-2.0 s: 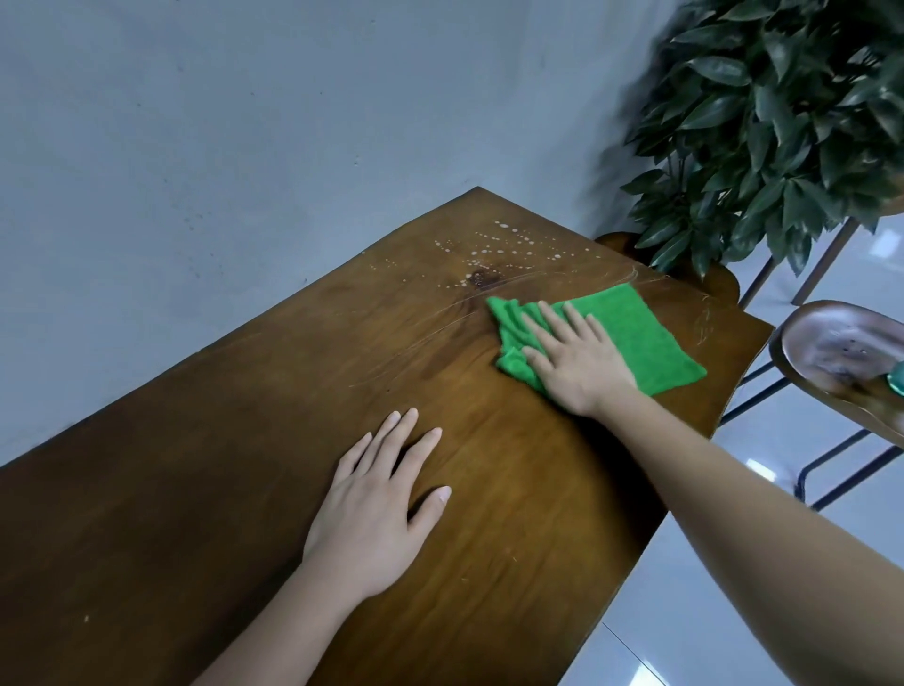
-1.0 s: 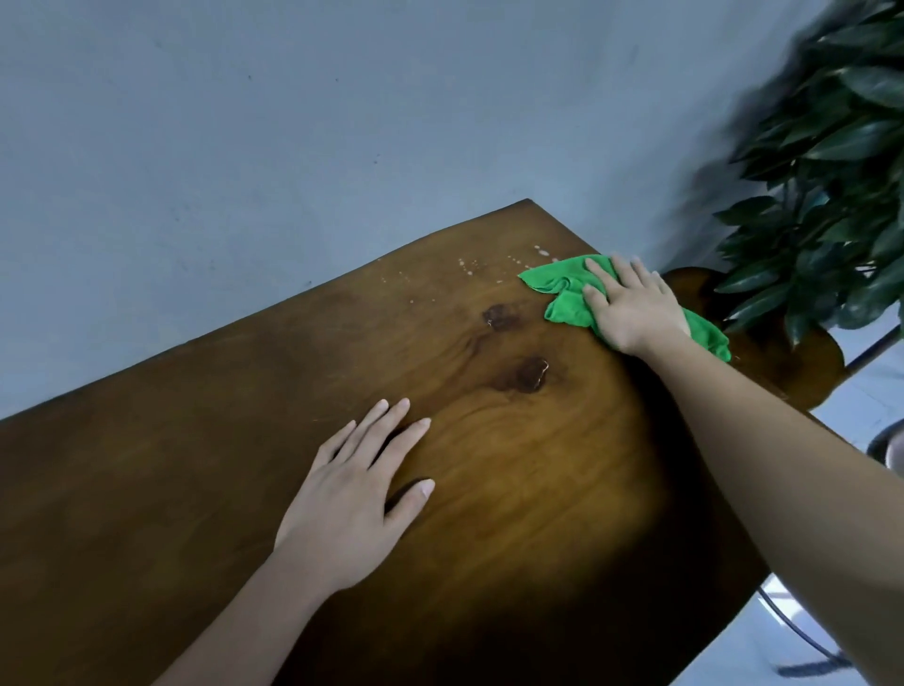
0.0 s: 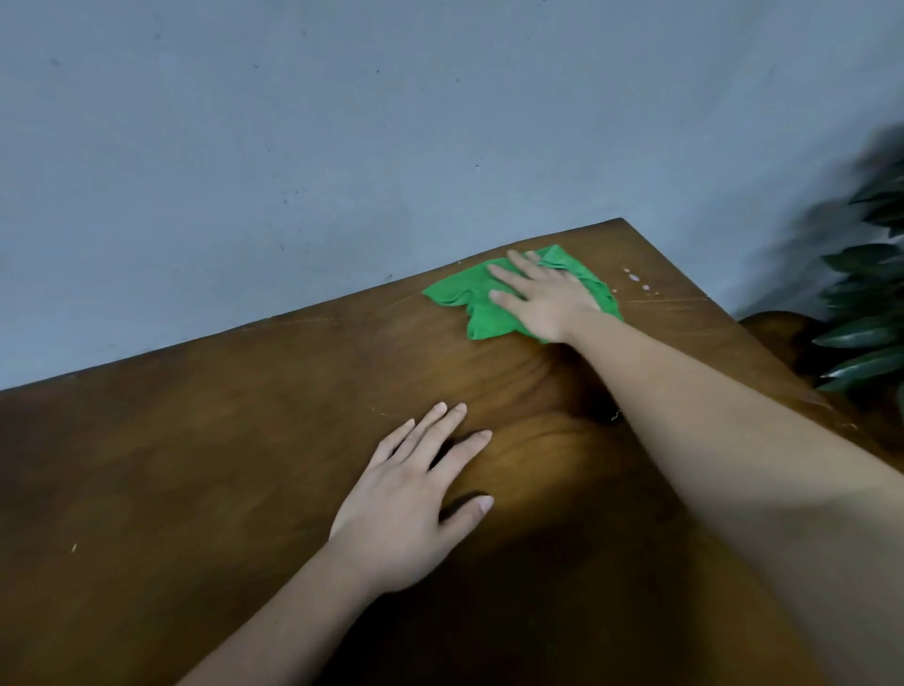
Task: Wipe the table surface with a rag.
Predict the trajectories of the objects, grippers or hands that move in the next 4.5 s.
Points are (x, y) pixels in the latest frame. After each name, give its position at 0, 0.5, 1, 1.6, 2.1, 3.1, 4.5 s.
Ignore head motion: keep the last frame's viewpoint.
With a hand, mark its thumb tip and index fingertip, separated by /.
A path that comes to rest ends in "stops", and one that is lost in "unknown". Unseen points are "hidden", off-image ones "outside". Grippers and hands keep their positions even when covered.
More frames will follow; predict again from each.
green cleaning rag: (523, 294) (603, 317) (399, 329) (643, 290) (758, 386) (838, 550) (624, 266)
left hand: (493, 490)/(492, 422) (490, 485)/(490, 419) (494, 489)/(491, 419) (496, 486)/(495, 422) (491, 491)/(488, 424) (550, 488)/(546, 423) (742, 344)/(711, 309)
right hand: (491, 289)/(490, 263) (536, 310)/(538, 279) (365, 334)/(353, 312) (619, 281)/(630, 256) (728, 366)/(742, 333) (797, 526)/(807, 467) (645, 245)/(633, 236)

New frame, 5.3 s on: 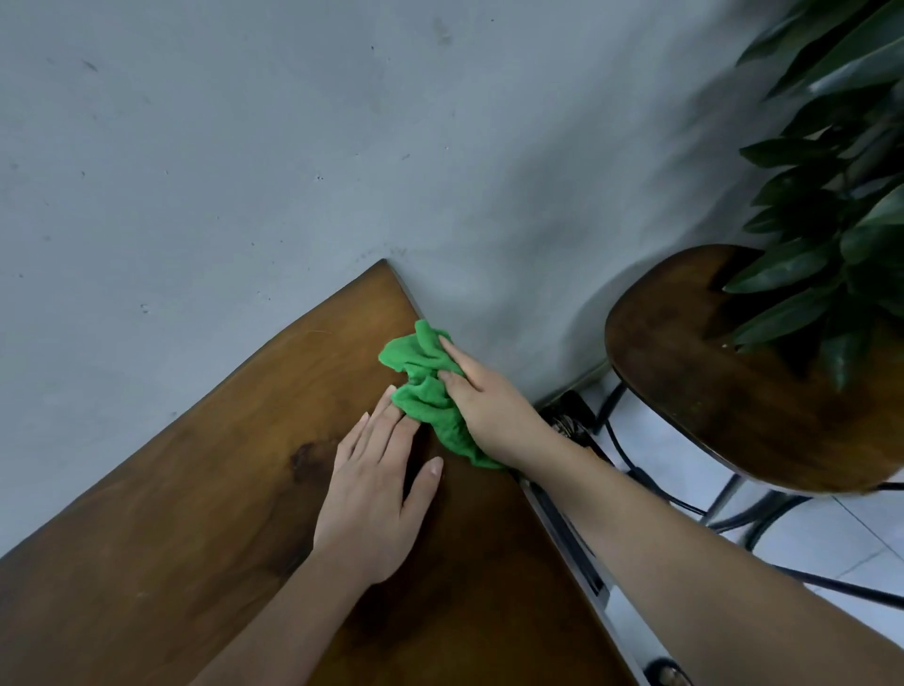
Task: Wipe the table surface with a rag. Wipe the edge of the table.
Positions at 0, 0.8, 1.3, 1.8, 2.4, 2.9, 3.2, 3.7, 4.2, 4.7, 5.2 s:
green cleaning rag: (441, 393) (553, 590) (550, 572) outside outside outside outside outside outside outside outside
left hand: (435, 450)/(423, 405) (442, 492)/(434, 423) outside/(479, 581) outside outside outside unknown
right hand: (442, 369)/(438, 333) (561, 562)/(532, 521) (544, 569)/(559, 506) outside/(626, 617) outside outside outside outside outside outside outside

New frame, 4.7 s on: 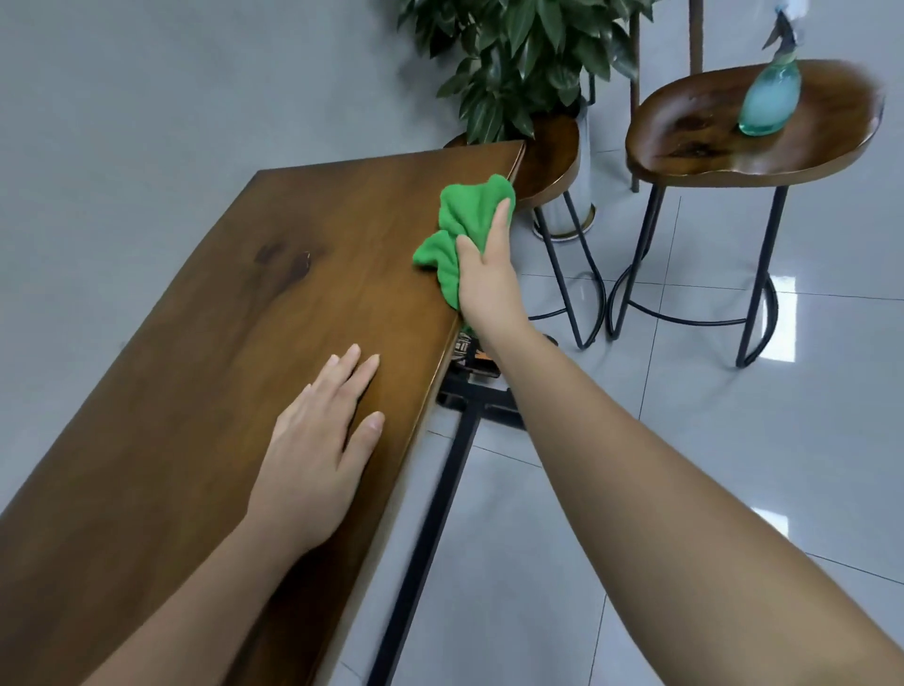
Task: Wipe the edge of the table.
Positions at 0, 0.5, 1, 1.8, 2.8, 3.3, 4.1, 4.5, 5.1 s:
green cleaning rag: (466, 238) (344, 559) (348, 549) outside (310, 629) outside outside outside outside
left hand: (375, 406)/(375, 353) (240, 647)/(265, 559) outside/(239, 597) (218, 673)/(243, 589) outside outside outside outside outside
right hand: (461, 235)/(506, 199) (340, 564)/(402, 500) (343, 541)/(409, 474) outside/(353, 644) (289, 663)/(367, 580) outside outside outside outside

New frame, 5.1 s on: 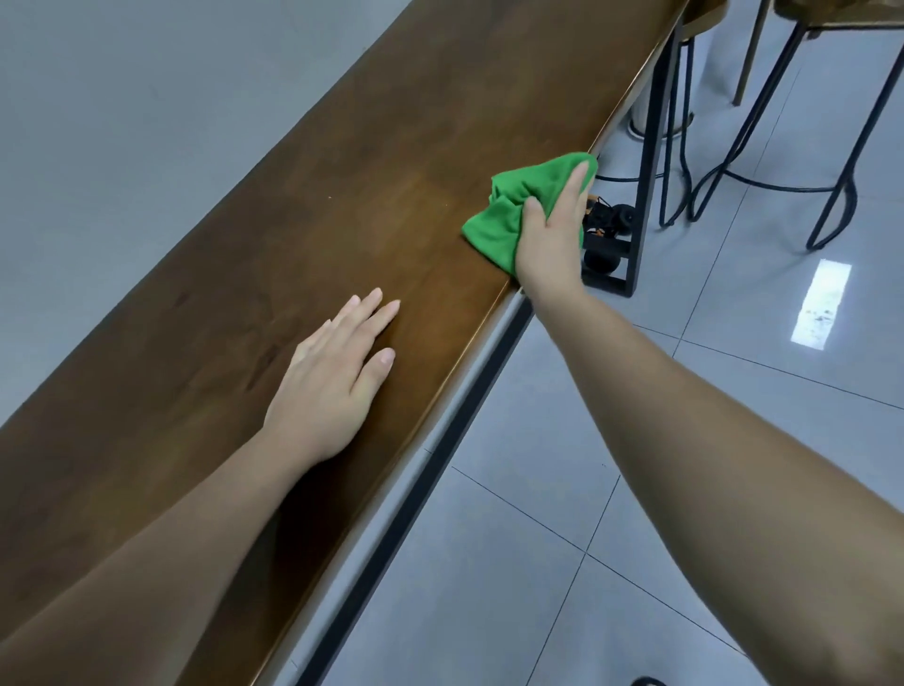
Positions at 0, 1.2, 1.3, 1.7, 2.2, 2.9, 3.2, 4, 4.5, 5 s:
green cleaning rag: (527, 209) (278, 606) (329, 512) (342, 504) (312, 536) outside outside outside outside outside
left hand: (384, 341)/(394, 301) (156, 676)/(192, 588) (154, 677)/(192, 585) (154, 675)/(193, 584) (157, 665)/(191, 583) outside outside outside outside outside
right hand: (537, 200)/(587, 166) (273, 599)/(353, 541) (330, 510)/(404, 462) (332, 520)/(406, 474) (314, 529)/(393, 479) outside/(284, 656) outside outside/(276, 682) outside outside

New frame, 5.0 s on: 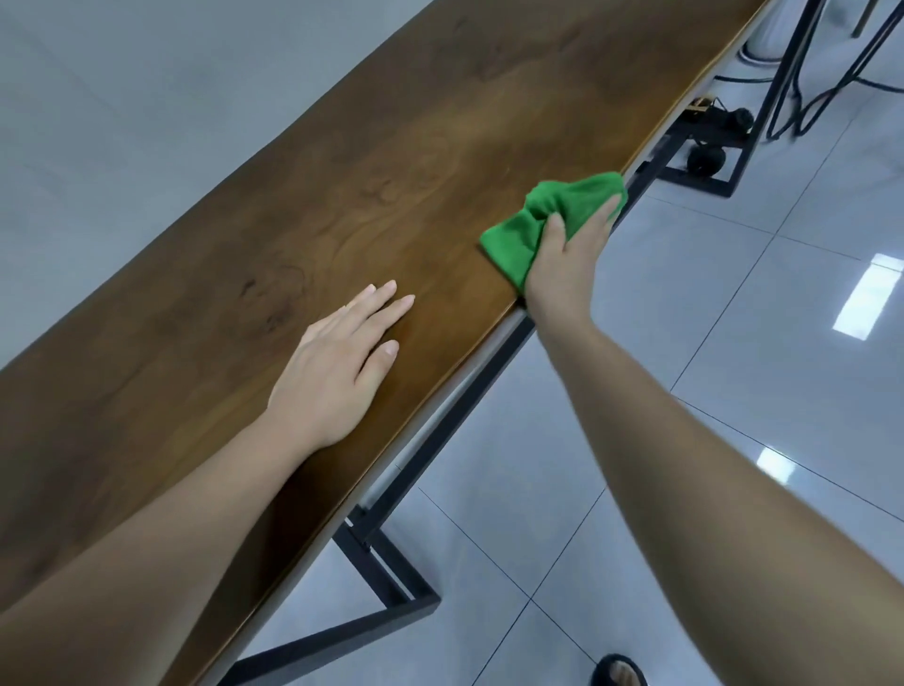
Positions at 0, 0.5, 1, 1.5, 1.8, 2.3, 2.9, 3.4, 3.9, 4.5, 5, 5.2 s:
green cleaning rag: (551, 226) (431, 367) (229, 605) (374, 425) (276, 554) (263, 555) (173, 672) outside outside outside outside outside
left hand: (392, 334)/(408, 295) (265, 490)/(301, 432) (154, 604)/(199, 538) (153, 600)/(191, 543) (155, 596)/(189, 539) (129, 606)/(163, 548) outside outside outside outside outside outside
right hand: (557, 221)/(616, 204) (417, 379)/(491, 346) (213, 622)/(292, 572) (363, 435)/(449, 403) (257, 575)/(331, 523) (252, 570)/(340, 519) outside/(234, 642) outside outside/(181, 684) outside outside outside

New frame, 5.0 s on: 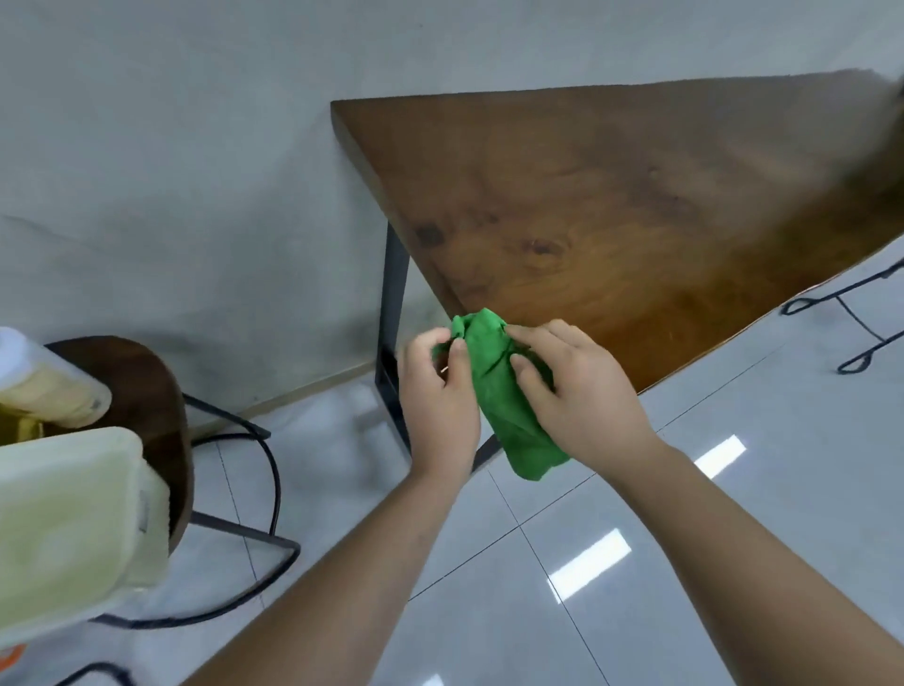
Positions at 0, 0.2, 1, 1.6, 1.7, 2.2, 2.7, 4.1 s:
green cleaning rag: (508, 393) (519, 391) (460, 280) (510, 363) (534, 393) (490, 323) (392, 180) (500, 329)
left hand: (453, 344)/(455, 335) (514, 363)/(462, 324) (449, 230)/(385, 217) (494, 314)/(433, 294) (513, 344)/(446, 320) (468, 262)/(410, 242) (381, 135)/(339, 128) (530, 298)/(482, 258)
right hand: (523, 357)/(512, 331) (544, 315)/(526, 302) (541, 262)/(542, 236) (550, 252)/(550, 224) (544, 252)/(543, 226) (484, 220)/(487, 189) (469, 197)/(469, 169) (563, 338)/(576, 298)

